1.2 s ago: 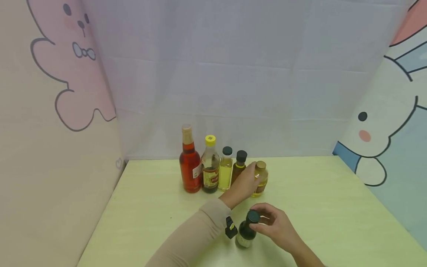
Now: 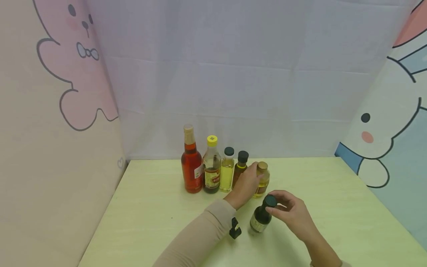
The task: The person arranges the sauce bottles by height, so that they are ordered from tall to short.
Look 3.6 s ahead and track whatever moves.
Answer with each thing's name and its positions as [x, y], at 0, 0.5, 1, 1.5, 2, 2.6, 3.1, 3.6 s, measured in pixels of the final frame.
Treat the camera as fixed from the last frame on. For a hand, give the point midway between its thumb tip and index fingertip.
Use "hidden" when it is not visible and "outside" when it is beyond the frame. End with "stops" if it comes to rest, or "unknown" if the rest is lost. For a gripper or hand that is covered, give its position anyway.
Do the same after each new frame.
small dark bottle with dark green cap: [262, 216] [273, 200] [276, 191] [277, 187] [277, 184] stops
right hand: [267, 202] [278, 185] [280, 177] [281, 173] stops

